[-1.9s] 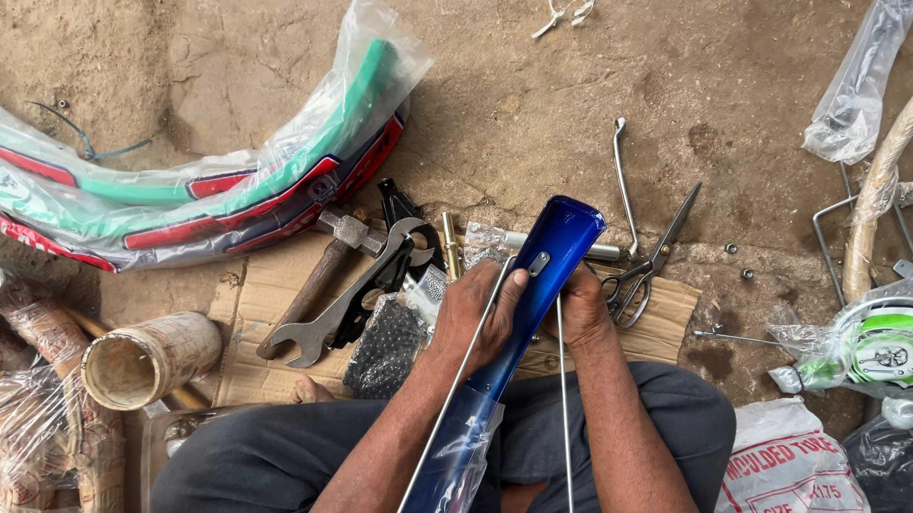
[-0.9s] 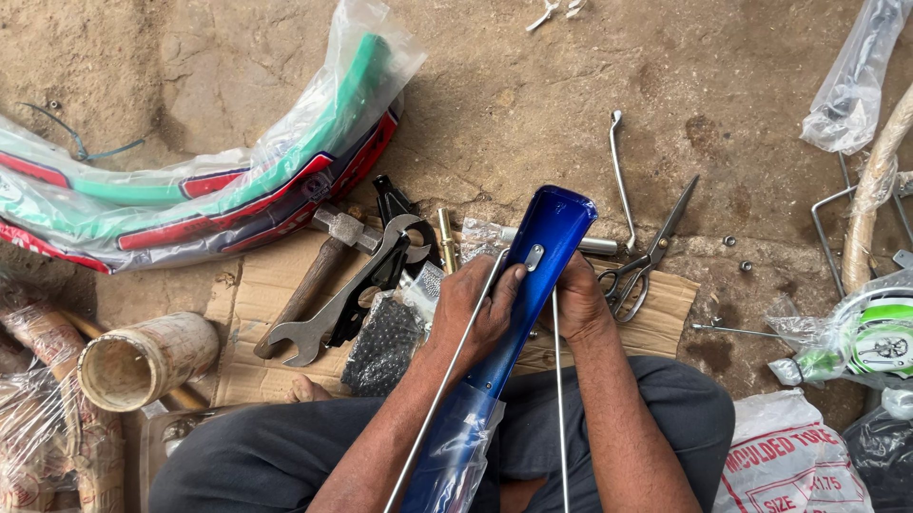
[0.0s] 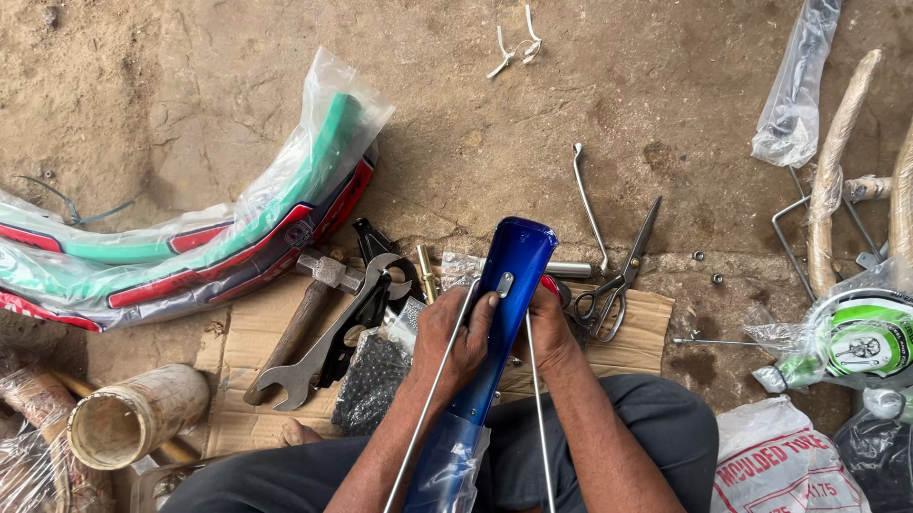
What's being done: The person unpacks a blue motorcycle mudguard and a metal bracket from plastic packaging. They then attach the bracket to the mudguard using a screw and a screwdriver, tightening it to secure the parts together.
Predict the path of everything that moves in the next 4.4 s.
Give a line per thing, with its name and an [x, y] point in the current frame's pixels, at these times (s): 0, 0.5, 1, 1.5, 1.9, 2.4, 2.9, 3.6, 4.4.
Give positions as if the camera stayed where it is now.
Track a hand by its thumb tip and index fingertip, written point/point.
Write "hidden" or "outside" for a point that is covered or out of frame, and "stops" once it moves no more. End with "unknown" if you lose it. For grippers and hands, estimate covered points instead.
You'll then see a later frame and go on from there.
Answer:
blue mudguard with wire bracket: [478, 378] [478, 376] [481, 372] [477, 372] [474, 372] [476, 358] [477, 368] [475, 362] [473, 360]

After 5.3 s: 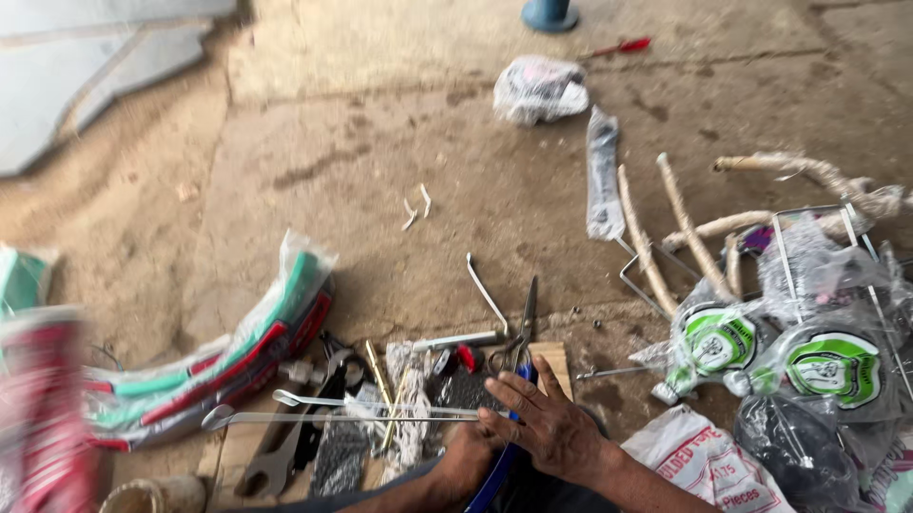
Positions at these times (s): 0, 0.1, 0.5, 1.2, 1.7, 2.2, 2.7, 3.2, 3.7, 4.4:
blue mudguard with wire bracket: [492, 477] [482, 488] [460, 503] [735, 50] [735, 14] [702, 7] [825, 60] [782, 56] [706, 64] [419, 254]
left hand: [519, 453]/[520, 444] [525, 470]/[530, 457] [470, 475]/[455, 460] [493, 403]/[489, 398] [542, 384]/[537, 384] [530, 376]/[526, 374] [519, 386]/[517, 380] [429, 429]/[428, 429] [441, 422]/[438, 417] [398, 345]/[428, 299]
right hand: [517, 425]/[484, 408] [519, 428]/[488, 414] [496, 465]/[489, 442] [653, 243]/[684, 237] [699, 70]/[738, 64] [674, 51]/[718, 49] [773, 259]/[803, 239] [679, 172]/[716, 174] [621, 197]/[651, 195] [539, 408]/[554, 387]

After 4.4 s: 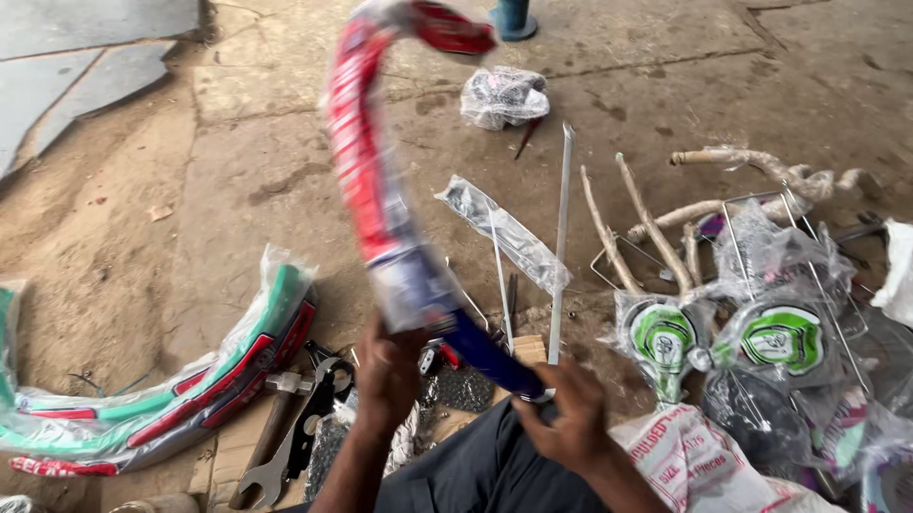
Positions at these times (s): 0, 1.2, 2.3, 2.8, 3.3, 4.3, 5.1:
blue mudguard with wire bracket: [399, 256] [220, 449] [220, 449] [220, 449] [186, 455] [178, 457] [167, 438]
red-handled screwdriver: [526, 137] [526, 137] [531, 157] [577, 340] [467, 491] [462, 459] [359, 454]
left hand: [385, 344]/[411, 300] [480, 390]/[471, 383] [520, 379]/[514, 373] [436, 443]/[430, 407] [406, 388]/[402, 382] [360, 381]/[353, 356] [324, 369]/[340, 364]
right hand: [523, 396]/[536, 375] [439, 310]/[435, 294] [547, 194]/[546, 195] [645, 319]/[638, 330] outside [469, 486]/[468, 444] [409, 511]/[408, 476]

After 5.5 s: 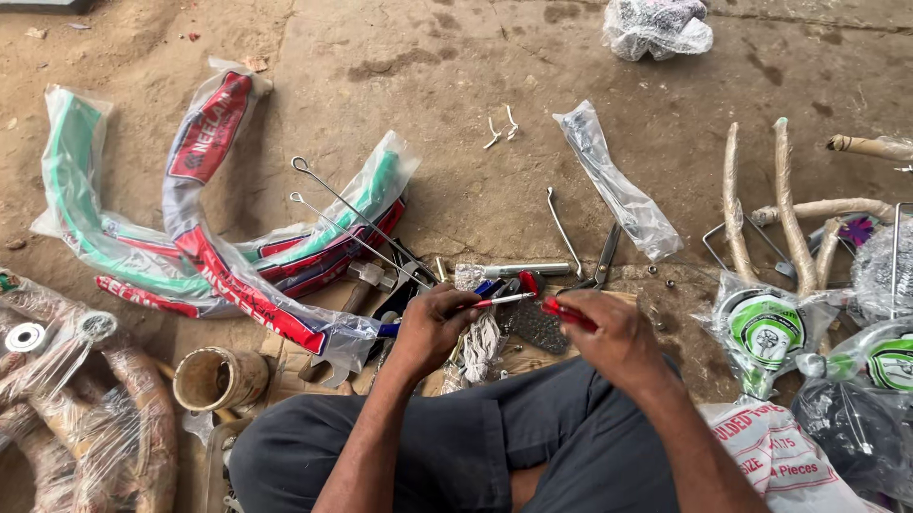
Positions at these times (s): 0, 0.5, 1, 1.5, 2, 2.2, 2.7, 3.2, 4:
blue mudguard with wire bracket: [242, 296] [242, 296] [242, 296] [248, 301] [240, 291] [234, 286] [219, 273] [227, 271] [217, 258]
red-handled screwdriver: [531, 298] [529, 334] [564, 235] [557, 267] [541, 353] [540, 361] [536, 374] [541, 383] [547, 373]
left hand: [477, 313]/[480, 301] [492, 343]/[487, 338] [435, 310]/[422, 294] [460, 321]/[462, 300] [436, 258]/[407, 248] [437, 264]/[412, 266] [443, 284]/[426, 290] [462, 278]/[431, 290] [456, 287]/[428, 298]
right hand: [562, 328]/[559, 294] [554, 346]/[535, 331] [565, 235]/[574, 238] [571, 296]/[573, 280] [555, 401]/[570, 373] [560, 416]/[577, 391] [557, 431]/[577, 409] [561, 433]/[578, 409] [591, 420]/[606, 391]

